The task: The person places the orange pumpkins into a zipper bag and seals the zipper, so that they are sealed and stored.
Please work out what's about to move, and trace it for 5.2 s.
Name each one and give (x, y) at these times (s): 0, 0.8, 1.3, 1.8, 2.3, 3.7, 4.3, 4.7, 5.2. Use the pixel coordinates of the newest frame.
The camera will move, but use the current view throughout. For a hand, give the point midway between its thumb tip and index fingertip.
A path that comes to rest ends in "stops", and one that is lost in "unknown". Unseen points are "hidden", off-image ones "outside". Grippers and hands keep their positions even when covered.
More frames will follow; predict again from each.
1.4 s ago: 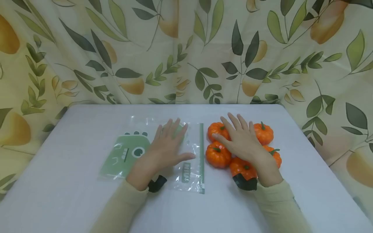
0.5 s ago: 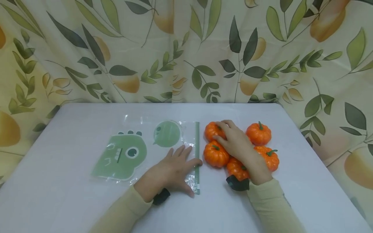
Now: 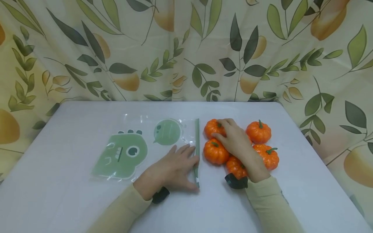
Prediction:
clear zipper bag with green dinosaur print: (149, 152) (151, 146) (155, 146) (154, 147) (152, 147) (152, 144) (156, 146) stops
small orange pumpkin: (214, 129) (211, 129) (204, 130) (200, 133) (196, 132) (191, 133) (191, 133) (191, 133) (187, 130)
small orange pumpkin: (216, 151) (216, 151) (216, 151) (216, 151) (216, 151) (212, 145) (214, 132) (214, 131) (210, 134)
left hand: (204, 176) (205, 159) (209, 159) (208, 157) (203, 145) (199, 146) (202, 154) (202, 161) (203, 156)
right hand: (221, 128) (216, 128) (210, 130) (213, 135) (211, 137) (216, 143) (218, 132) (218, 130) (214, 133)

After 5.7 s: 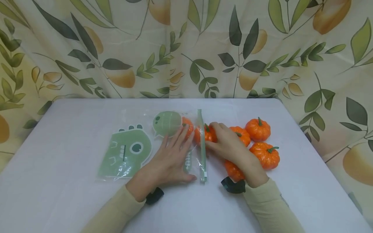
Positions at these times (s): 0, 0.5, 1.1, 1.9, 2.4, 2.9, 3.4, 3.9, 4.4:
small orange pumpkin: (182, 129) (180, 125) (177, 124) (169, 125) (168, 127) hidden hidden hidden (166, 128)
small orange pumpkin: (205, 135) (200, 136) (198, 133) (192, 128) (192, 131) hidden hidden hidden (193, 131)
right hand: (211, 134) (209, 134) (213, 138) (213, 132) (211, 135) (218, 131) (235, 125) (235, 146) (236, 162)

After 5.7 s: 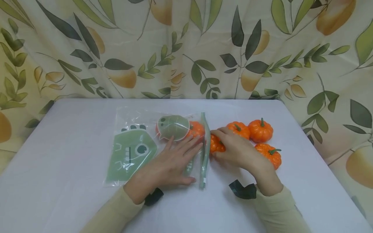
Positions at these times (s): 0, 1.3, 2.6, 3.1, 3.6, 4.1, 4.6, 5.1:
clear zipper bag with green dinosaur print: (159, 147) hidden (158, 148) (160, 151) (155, 148) (153, 148) (158, 151) (160, 156)
small orange pumpkin: (167, 128) hidden (159, 128) (158, 129) (155, 128) (153, 128) (155, 130) (154, 135)
small orange pumpkin: (194, 132) hidden (185, 127) (184, 129) (181, 127) (179, 126) (181, 128) (181, 131)
small orange pumpkin: (217, 143) (209, 135) (209, 133) (208, 137) (203, 138) (202, 134) (204, 135) (203, 139)
right hand: (218, 144) (215, 134) (216, 133) (215, 135) (212, 137) (212, 134) (215, 134) (214, 137)

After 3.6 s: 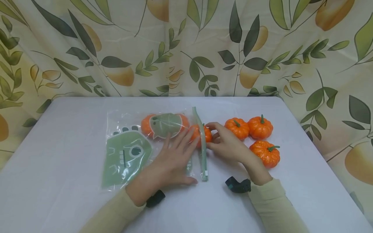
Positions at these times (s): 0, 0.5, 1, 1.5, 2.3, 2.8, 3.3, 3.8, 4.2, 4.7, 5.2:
clear zipper bag with green dinosaur print: (153, 146) (151, 147) (156, 149) (158, 154) (153, 146) (152, 142) stops
left hand: (205, 158) (206, 160) (212, 174) (213, 177) (202, 161) (203, 156) (207, 164) (209, 173) (209, 171) (212, 178) (212, 176)

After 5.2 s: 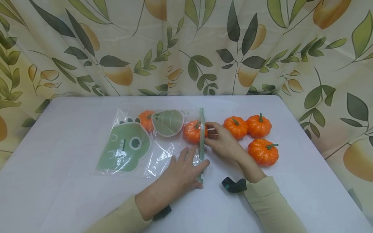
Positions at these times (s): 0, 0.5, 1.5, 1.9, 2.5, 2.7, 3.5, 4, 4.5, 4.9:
small orange pumpkin: (149, 122) (150, 125) (147, 124) (143, 130) (147, 123) (149, 123) (138, 121) stops
small orange pumpkin: (173, 122) (176, 126) (172, 124) (168, 129) (171, 125) (173, 124) (161, 122) stops
small orange pumpkin: (195, 132) (198, 132) (194, 131) (193, 133) (193, 130) (194, 128) (186, 125) stops
small orange pumpkin: (235, 127) (235, 127) (235, 127) (235, 127) (235, 127) (235, 127) (235, 127) (235, 127) (233, 128) (230, 138)
left hand: (211, 175) (209, 172) (206, 158) (209, 159) (201, 163) (208, 164) (211, 164) (211, 166) (211, 168) (215, 157)
right hand: (209, 132) (211, 131) (208, 131) (207, 133) (207, 130) (210, 130) (208, 133) (224, 125) (236, 126) (234, 134)

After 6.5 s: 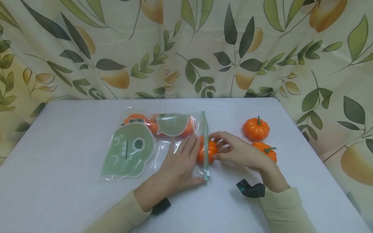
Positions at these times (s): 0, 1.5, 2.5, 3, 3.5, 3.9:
clear zipper bag with green dinosaur print: (156, 144) (155, 143) (156, 142) (160, 144) (162, 145) (165, 144)
small orange pumpkin: (206, 151) (194, 149) (185, 150) (185, 151) (187, 151) (190, 149)
left hand: (209, 159) (206, 156) (199, 153) (201, 154) (203, 152) (206, 151)
right hand: (218, 147) (210, 147) (209, 151) (215, 146) (241, 135) (255, 144)

